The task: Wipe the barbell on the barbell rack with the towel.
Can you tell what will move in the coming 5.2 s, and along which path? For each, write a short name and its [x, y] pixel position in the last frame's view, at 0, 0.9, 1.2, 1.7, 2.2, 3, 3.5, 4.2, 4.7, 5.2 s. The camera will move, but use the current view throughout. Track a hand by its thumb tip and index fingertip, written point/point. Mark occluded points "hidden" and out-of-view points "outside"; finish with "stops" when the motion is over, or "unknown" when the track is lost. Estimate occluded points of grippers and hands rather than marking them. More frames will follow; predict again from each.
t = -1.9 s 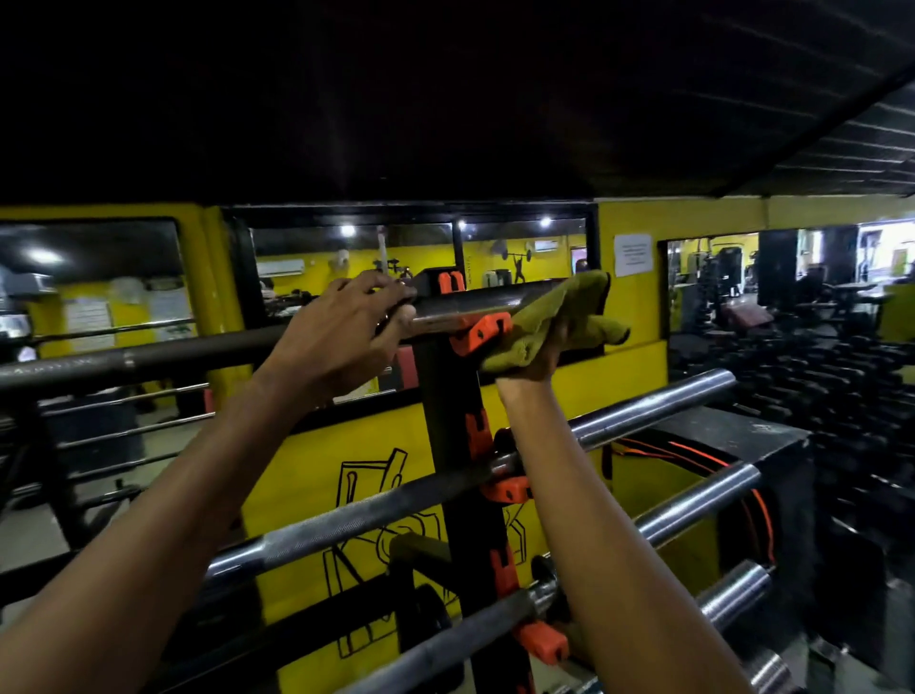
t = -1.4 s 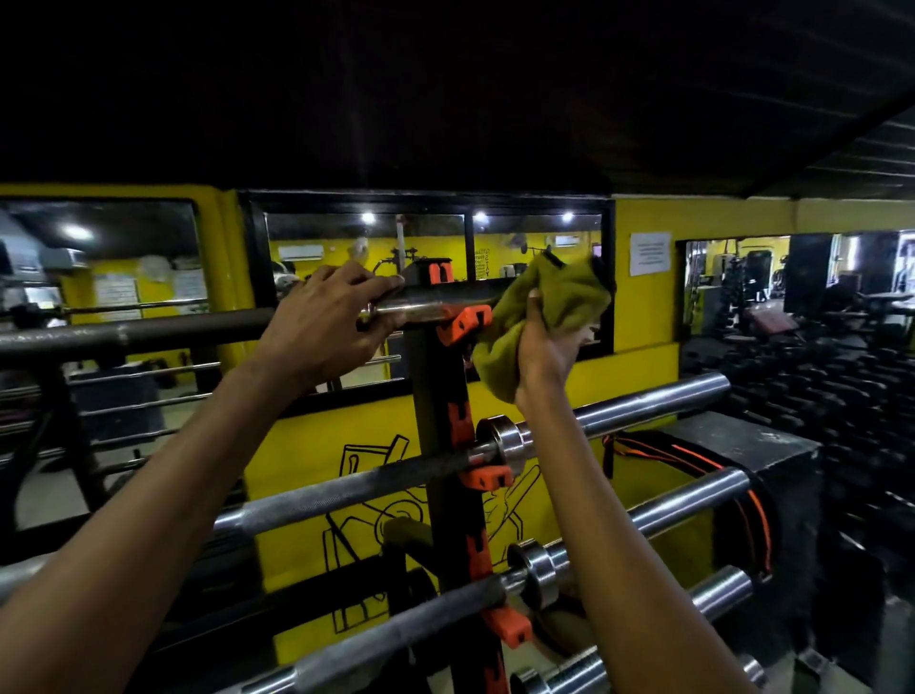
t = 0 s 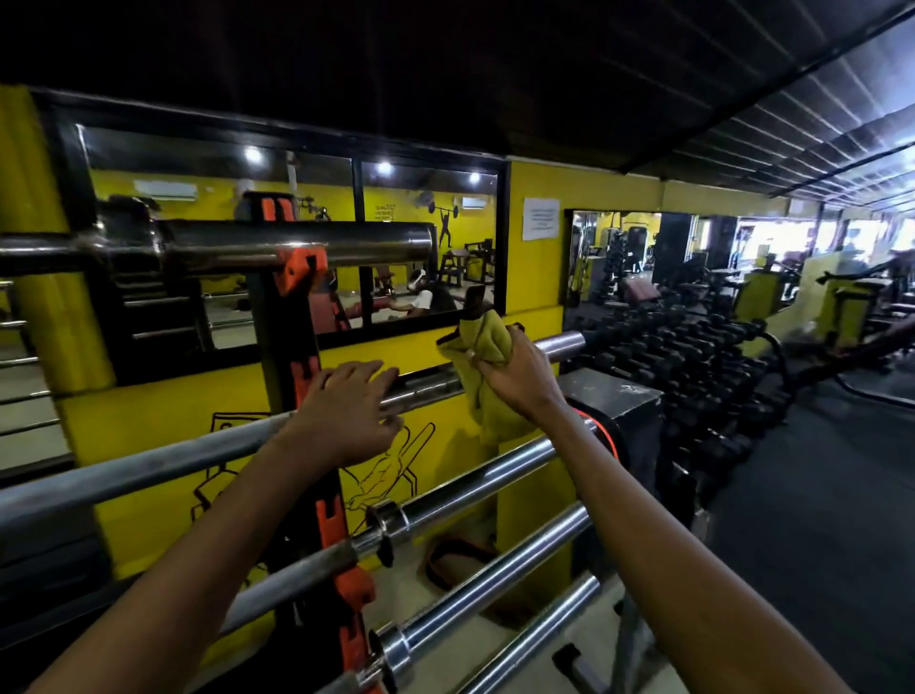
yellow-green towel: [489, 365] [516, 355] [558, 342] [528, 385] [508, 362] [449, 373] [442, 381] [430, 394] [413, 379] [371, 401]
left hand: [404, 412]/[397, 358] [409, 397]/[405, 351] [406, 398]/[402, 353] [394, 405]/[386, 364] [387, 406]/[367, 363] [362, 438]/[346, 376] [362, 434]/[348, 376] [333, 424]/[340, 379] [202, 455]/[194, 421] [190, 463]/[186, 424]
right hand: [468, 360]/[488, 342] [501, 345]/[523, 332] [544, 335]/[579, 340] [541, 378]/[520, 382] [478, 352]/[528, 324] [418, 370]/[444, 343] unknown

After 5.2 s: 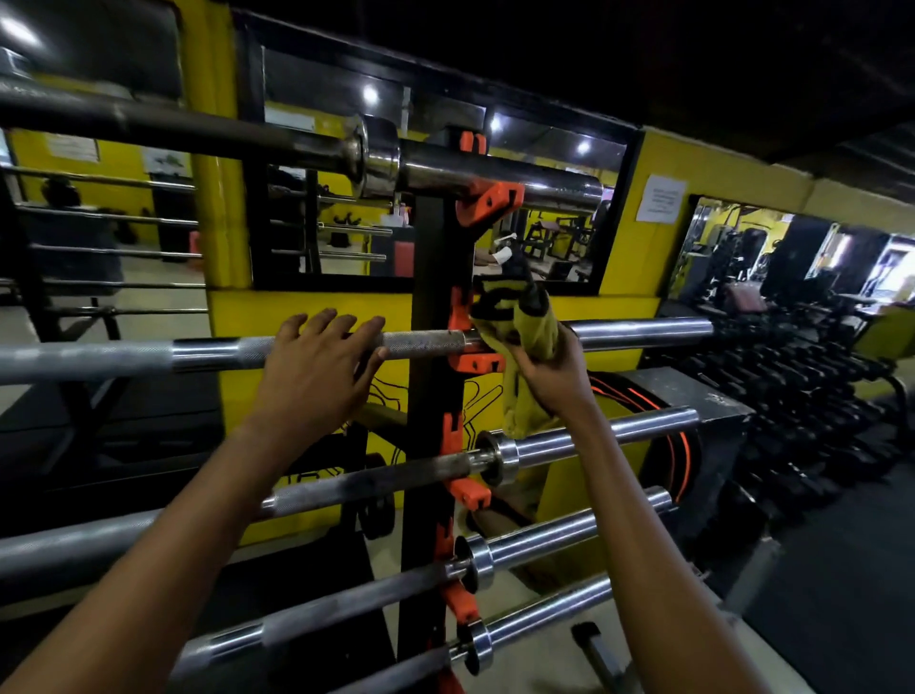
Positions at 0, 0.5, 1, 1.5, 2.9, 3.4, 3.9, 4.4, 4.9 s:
yellow-green towel: [520, 336] [521, 342] [435, 324] [409, 325] [380, 374] [326, 353] [311, 340] [332, 378] [277, 370]
left hand: [383, 350]/[370, 321] [326, 351]/[310, 317] [236, 333]/[229, 318] [237, 341]/[247, 315] [150, 390]/[153, 312] [64, 367]/[73, 305] [62, 371]/[76, 318] [65, 373]/[80, 325] outside/[12, 325]
right hand: [501, 341]/[520, 326] [508, 354]/[518, 307] [387, 330]/[426, 285] [343, 325]/[366, 291] [385, 329]/[445, 361] [268, 373]/[315, 298] [260, 347]/[308, 307] [328, 336]/[370, 351] [199, 374]/[315, 328]

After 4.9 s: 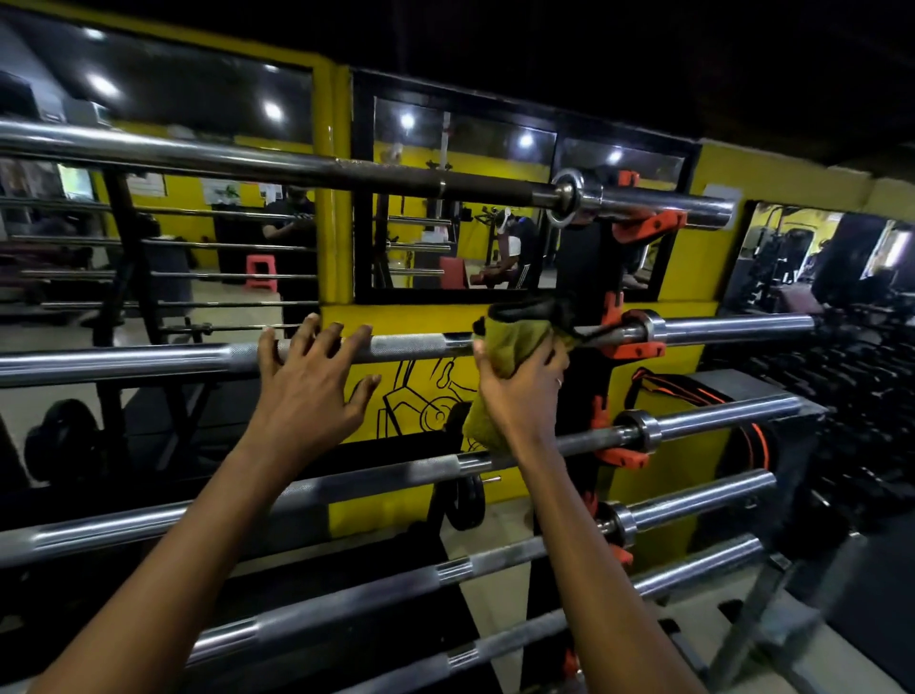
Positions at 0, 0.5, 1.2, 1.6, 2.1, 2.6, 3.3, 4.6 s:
yellow-green towel: [512, 355] [447, 347] [485, 351] [474, 357] [471, 365] [416, 355] [357, 361] [315, 407]
left hand: [367, 370]/[354, 325] [293, 360]/[284, 331] [264, 373]/[253, 331] [264, 367]/[259, 328] [264, 368]/[261, 329] [261, 366]/[261, 329] [149, 368]/[149, 336] [27, 369]/[41, 338]
right hand: [464, 358]/[531, 324] [400, 354]/[430, 311] [454, 355]/[500, 318] [476, 320]/[505, 338] [436, 345]/[495, 361] [377, 355]/[418, 313] [316, 365]/[359, 308] [276, 356]/[317, 364]

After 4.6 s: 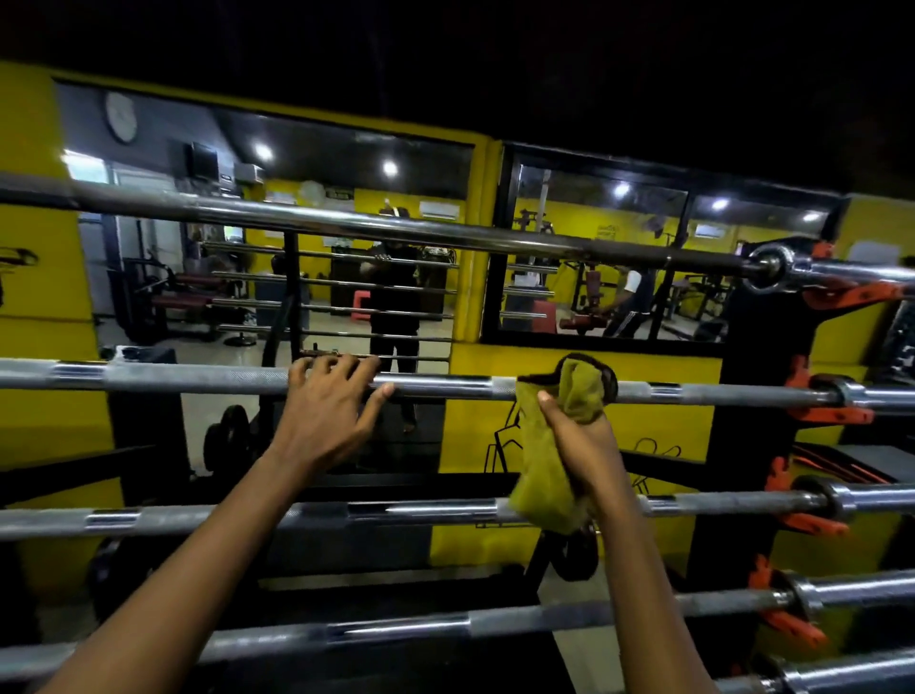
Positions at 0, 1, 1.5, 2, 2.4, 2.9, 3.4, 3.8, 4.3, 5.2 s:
yellow-green towel: [558, 436] [423, 397] [412, 399] [451, 414] [402, 432] [360, 389] [376, 394] [332, 389] [271, 393] [250, 398]
left hand: [383, 386]/[373, 363] [291, 360]/[288, 364] [280, 370]/[284, 364] [277, 375]/[286, 361] [213, 385]/[216, 351] [124, 363]/[128, 353] [102, 368]/[118, 353] [101, 370]/[119, 357] [53, 368]/[59, 354] [28, 364]/[59, 358]
right hand: [538, 391]/[550, 400] [402, 422]/[403, 356] [378, 428]/[402, 359] [426, 388]/[486, 387] [397, 387]/[394, 406] [281, 400]/[360, 346] [324, 385]/[354, 355] [282, 385]/[303, 348] [220, 408]/[238, 350] [188, 407]/[277, 363]

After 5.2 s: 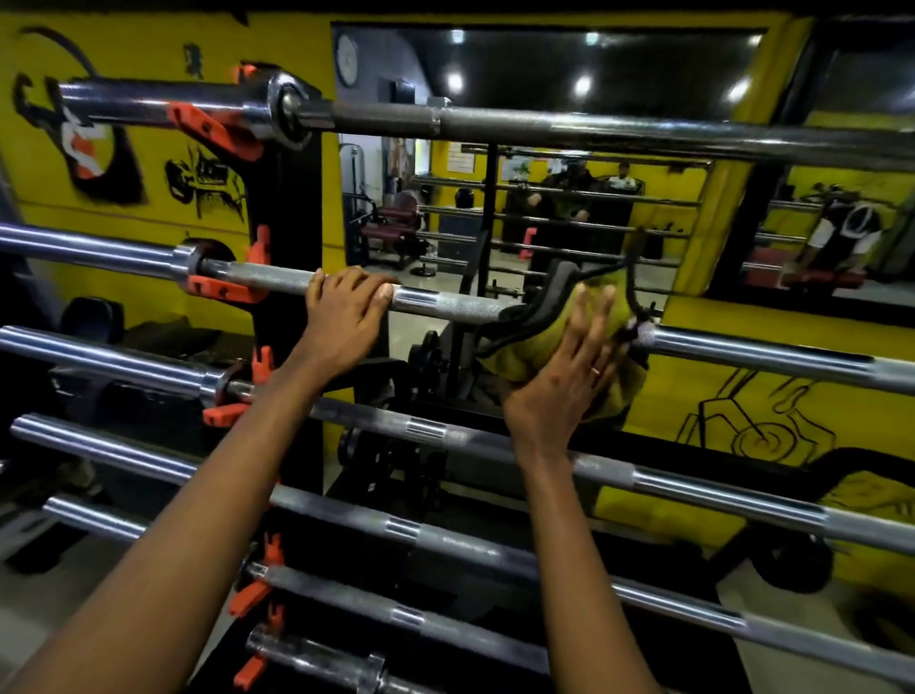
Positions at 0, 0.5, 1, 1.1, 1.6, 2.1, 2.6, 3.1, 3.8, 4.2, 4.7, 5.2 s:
yellow-green towel: [560, 341] [516, 346] [496, 315] [468, 316] [470, 316] [398, 299] [339, 296] [281, 266] [165, 251] [149, 254] [112, 262] [111, 259]
left hand: [381, 287]/[391, 282] [369, 293]/[381, 267] [316, 283]/[322, 260] [309, 282]/[321, 258] [311, 286]/[323, 257] [214, 255]/[223, 253] [182, 260]/[181, 236] [129, 249]/[151, 233] [37, 236]/[71, 225] [33, 234]/[72, 226] outside outside
right hand: [505, 342]/[589, 307] [538, 300]/[534, 312] [445, 330]/[518, 278] [418, 330]/[486, 269] [393, 309]/[431, 279] [336, 288]/[369, 265] [276, 296]/[296, 266] [214, 247]/[235, 215] [86, 236]/[155, 210] [78, 248]/[130, 208] [54, 273]/[80, 221] [45, 263]/[74, 230]

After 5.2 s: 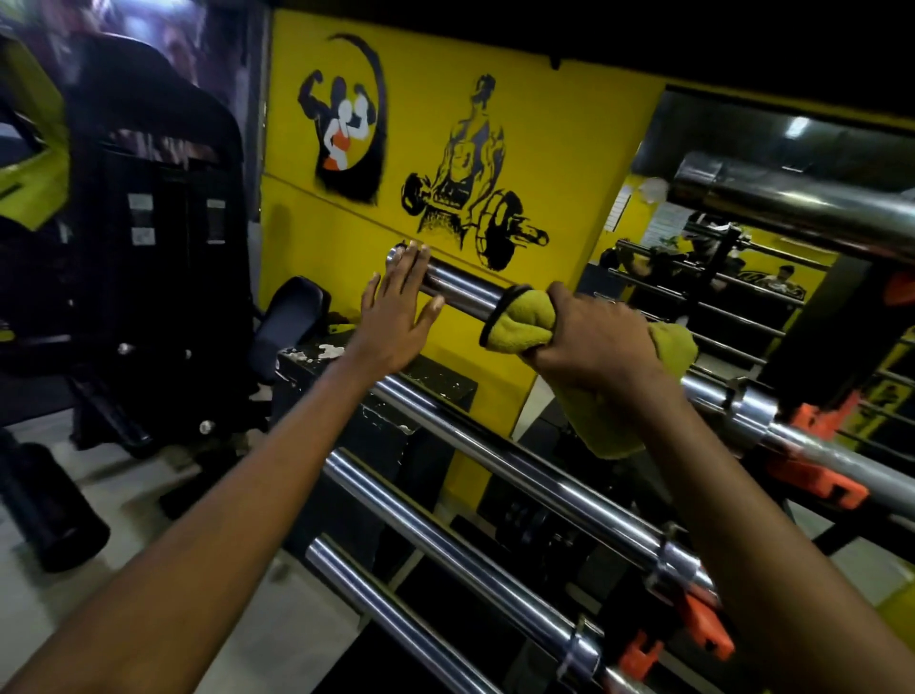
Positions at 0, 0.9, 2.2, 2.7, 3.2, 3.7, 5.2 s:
yellow-green towel: [589, 358] [445, 293] [620, 367] [470, 305] [543, 339] [653, 369] [636, 385]
left hand: [438, 304]/[423, 254] [408, 382]/[412, 382] [428, 242]/[426, 235] [420, 386]/[426, 380] [423, 342]/[412, 310] [475, 256]/[457, 280] [412, 383]/[401, 357]
right hand: [514, 340]/[544, 304] [409, 297]/[394, 251] [540, 358]/[557, 301] [427, 308]/[442, 255] [496, 352]/[485, 284] [575, 353]/[605, 309] [567, 397]/[606, 330]

